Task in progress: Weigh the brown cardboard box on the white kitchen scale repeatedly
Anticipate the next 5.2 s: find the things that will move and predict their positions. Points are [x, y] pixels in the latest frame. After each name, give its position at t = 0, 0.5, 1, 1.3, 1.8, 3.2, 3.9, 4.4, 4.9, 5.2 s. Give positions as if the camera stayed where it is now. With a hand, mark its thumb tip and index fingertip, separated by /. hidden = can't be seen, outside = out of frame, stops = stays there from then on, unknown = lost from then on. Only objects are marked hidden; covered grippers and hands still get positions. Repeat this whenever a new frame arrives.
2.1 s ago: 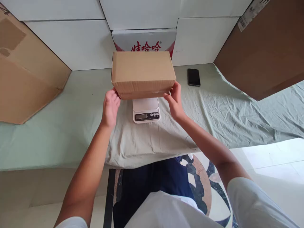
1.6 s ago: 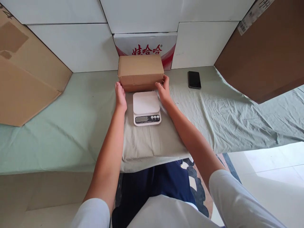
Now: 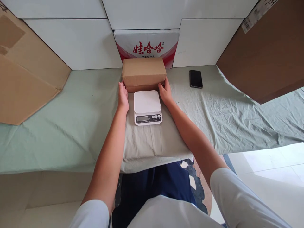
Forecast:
small brown cardboard box: [144, 75] [143, 62] [148, 84] [148, 87] stops
left hand: [116, 82]/[124, 78] [109, 76]/[120, 69] [118, 112]/[123, 99] [117, 112]/[122, 100] [117, 113]/[122, 99] [103, 112]/[111, 98] [106, 112]/[114, 98] [107, 112]/[116, 98] stops
right hand: [157, 84]/[158, 76] [160, 77]/[163, 64] [165, 105]/[169, 86] [165, 107]/[169, 89] [165, 107]/[169, 90] [180, 97]/[179, 93] [178, 97]/[176, 94] [176, 97]/[175, 95] stops

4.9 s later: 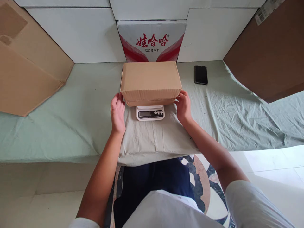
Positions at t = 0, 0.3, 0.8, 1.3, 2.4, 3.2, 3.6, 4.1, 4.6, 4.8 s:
small brown cardboard box: [151, 83] [151, 83] [151, 83] [151, 83] [147, 67] [147, 69] [147, 69] [146, 65] [146, 63] [146, 59]
left hand: [111, 106]/[120, 92] [111, 105]/[121, 93] [114, 105]/[123, 92] [118, 106]/[126, 94] [122, 72]/[129, 72] [112, 73]/[123, 71] [120, 73]/[128, 72] [119, 71]/[126, 70] [118, 72]/[127, 70] [116, 73]/[127, 69]
right hand: [179, 93]/[177, 92] [179, 93]/[177, 93] [176, 96]/[172, 91] [171, 100]/[173, 88] [157, 76]/[163, 69] [171, 70]/[173, 68] [160, 76]/[163, 72] [160, 75]/[162, 66] [160, 71]/[163, 63] [161, 72]/[165, 58]

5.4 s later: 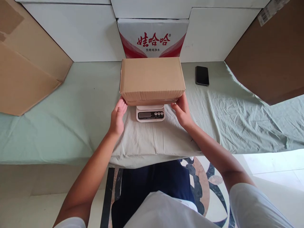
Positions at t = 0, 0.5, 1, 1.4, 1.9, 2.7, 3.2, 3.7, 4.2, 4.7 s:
left hand: [116, 107]/[126, 94] [117, 108]/[127, 94] [118, 108]/[127, 95] [118, 108]/[127, 95] [118, 108]/[126, 94] [94, 103]/[106, 92] [98, 102]/[106, 92] [99, 102]/[107, 92] stops
right hand: [170, 103]/[172, 86] [170, 104]/[171, 89] [170, 104]/[171, 90] [170, 104]/[171, 90] [171, 104]/[172, 86] [188, 94]/[186, 86] [186, 95]/[184, 88] [185, 95]/[182, 88] [183, 95]/[180, 89] [182, 95]/[179, 89]

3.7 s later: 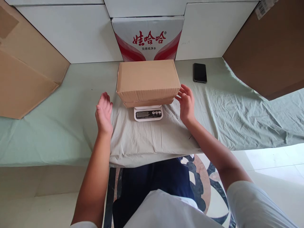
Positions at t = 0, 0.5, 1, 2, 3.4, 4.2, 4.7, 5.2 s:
small brown cardboard box: [148, 83] [148, 83] [148, 83] [148, 83] [148, 82] [142, 64] [144, 68] [145, 67]
left hand: [95, 103]/[105, 93] [97, 102]/[106, 92] [97, 102]/[107, 93] [102, 103]/[111, 91] [118, 108]/[126, 98] [115, 69]/[121, 69] [118, 71]/[125, 71] [92, 75]/[104, 72]
right hand: [182, 93]/[180, 86] [180, 93]/[177, 87] [179, 93]/[177, 88] [177, 94]/[176, 88] [171, 103]/[172, 88] [158, 72]/[162, 66] [158, 72]/[162, 68] [167, 74]/[169, 72]

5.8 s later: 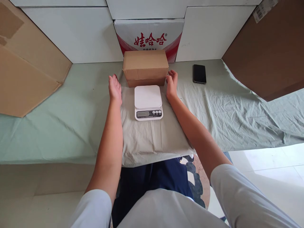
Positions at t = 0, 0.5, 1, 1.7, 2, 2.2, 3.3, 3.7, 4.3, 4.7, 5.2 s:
small brown cardboard box: [146, 68] [146, 68] [146, 68] [146, 68] [145, 62] [144, 54] [149, 83] stops
left hand: [107, 74]/[118, 71] [119, 72]/[125, 72] [123, 72]/[130, 71] [124, 74]/[132, 75] [120, 73]/[128, 72] [112, 75]/[123, 68] [116, 107]/[125, 96] [117, 108]/[126, 96] [102, 106]/[106, 90] [107, 105]/[116, 92] [109, 105]/[117, 92]
right hand: [167, 73]/[169, 71] [165, 74]/[167, 70] [163, 74]/[165, 70] [160, 77]/[162, 70] [160, 77]/[163, 65] [163, 77]/[167, 57] [166, 104]/[169, 84] [166, 104]/[170, 84] [179, 97]/[185, 80] [182, 94]/[183, 83] [181, 93]/[181, 85]

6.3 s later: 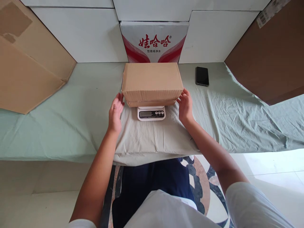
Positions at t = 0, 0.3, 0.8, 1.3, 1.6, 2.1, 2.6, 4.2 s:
small brown cardboard box: [152, 84] [152, 84] [152, 84] [152, 84] [152, 84] [152, 84] [152, 84] [153, 58]
left hand: [113, 104]/[121, 92] [113, 104]/[121, 92] [115, 103]/[122, 92] [117, 104]/[121, 93] [117, 104]/[121, 92] [114, 105]/[121, 92] [111, 105]/[121, 91] [105, 84]/[123, 79]
right hand: [182, 93]/[180, 88] [181, 93]/[178, 89] [181, 93]/[177, 92] [181, 93]/[176, 93] [180, 93]/[175, 93] [180, 92]/[175, 94] [180, 92]/[176, 95] [176, 78]/[176, 69]

